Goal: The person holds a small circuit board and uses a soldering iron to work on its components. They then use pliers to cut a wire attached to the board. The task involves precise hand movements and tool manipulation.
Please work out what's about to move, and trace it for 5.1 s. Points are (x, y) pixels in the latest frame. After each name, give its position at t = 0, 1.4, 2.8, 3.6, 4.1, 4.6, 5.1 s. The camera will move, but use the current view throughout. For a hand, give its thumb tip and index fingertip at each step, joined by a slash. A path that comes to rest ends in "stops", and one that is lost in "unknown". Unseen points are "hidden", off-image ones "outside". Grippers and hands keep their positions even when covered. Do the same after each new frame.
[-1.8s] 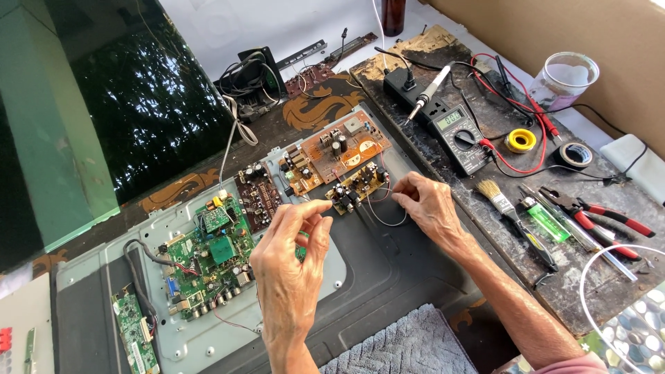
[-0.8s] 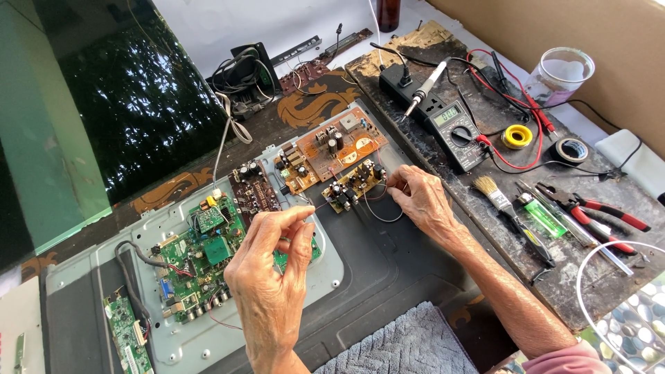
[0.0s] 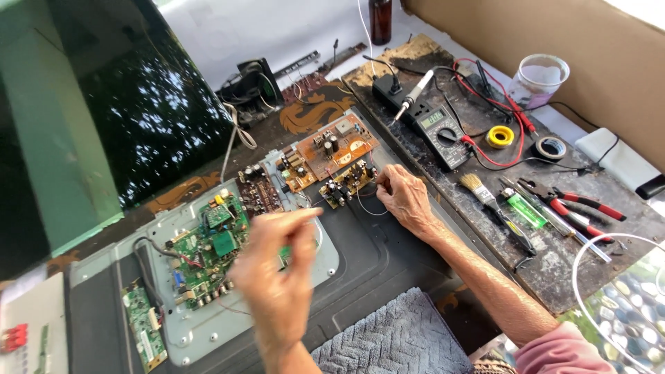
left hand: (309, 225)/(315, 215) (360, 230)/(370, 222) (357, 233)/(367, 229) stops
right hand: (385, 188)/(384, 185) (371, 182)/(370, 177) (367, 183)/(366, 180) (364, 184)/(363, 182) (364, 186)/(364, 183) (362, 187)/(361, 185) (358, 194)/(359, 189)

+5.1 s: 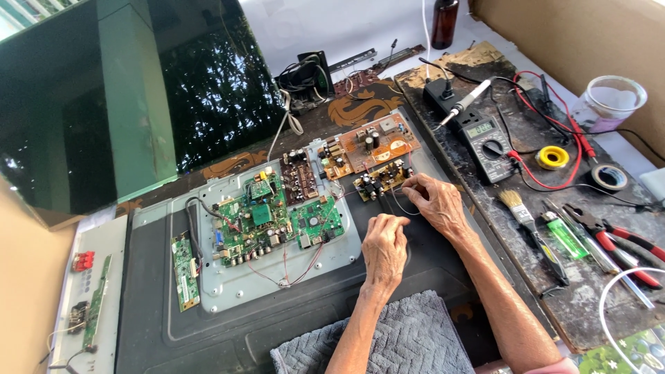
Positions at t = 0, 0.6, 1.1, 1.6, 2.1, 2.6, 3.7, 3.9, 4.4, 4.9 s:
right hand: (404, 190)/(405, 186) (392, 203)/(403, 193) (391, 204)/(401, 194) (397, 200)/(403, 193) (403, 198)/(409, 193) stops

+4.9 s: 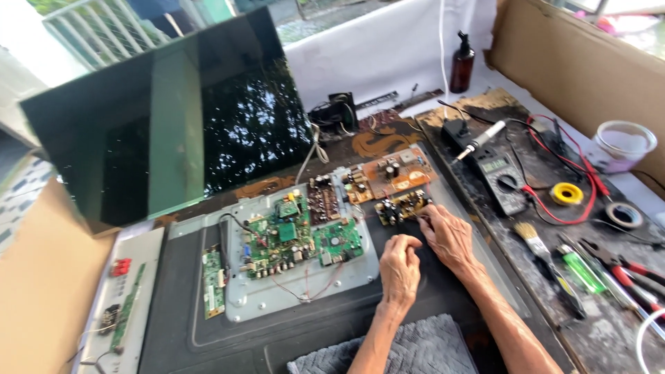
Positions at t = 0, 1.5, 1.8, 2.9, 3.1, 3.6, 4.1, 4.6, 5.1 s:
left hand: (406, 254)/(418, 247) (410, 224)/(395, 199) stops

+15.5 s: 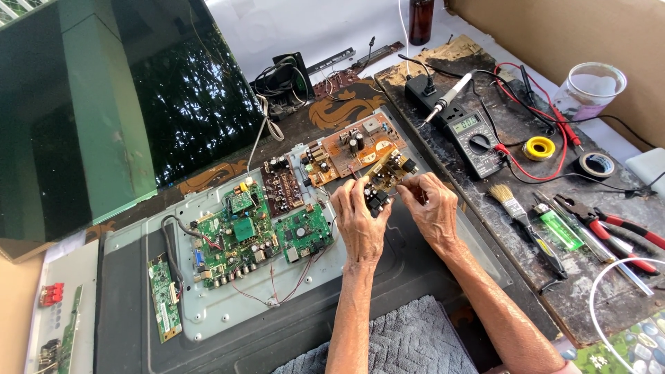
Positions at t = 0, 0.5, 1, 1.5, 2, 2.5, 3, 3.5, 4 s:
red and black handled pliers: (604, 228) (604, 228) (604, 228) (604, 228) (604, 228) (604, 228) (619, 232) (605, 229) (616, 231)
right hand: (397, 186)/(403, 189) (403, 189)/(403, 193) (396, 191)/(398, 188) (398, 191)/(399, 194) (398, 188)/(397, 192) (546, 223)/(549, 221) (640, 257)/(647, 243) (622, 263)/(629, 219) (624, 252)/(615, 218)

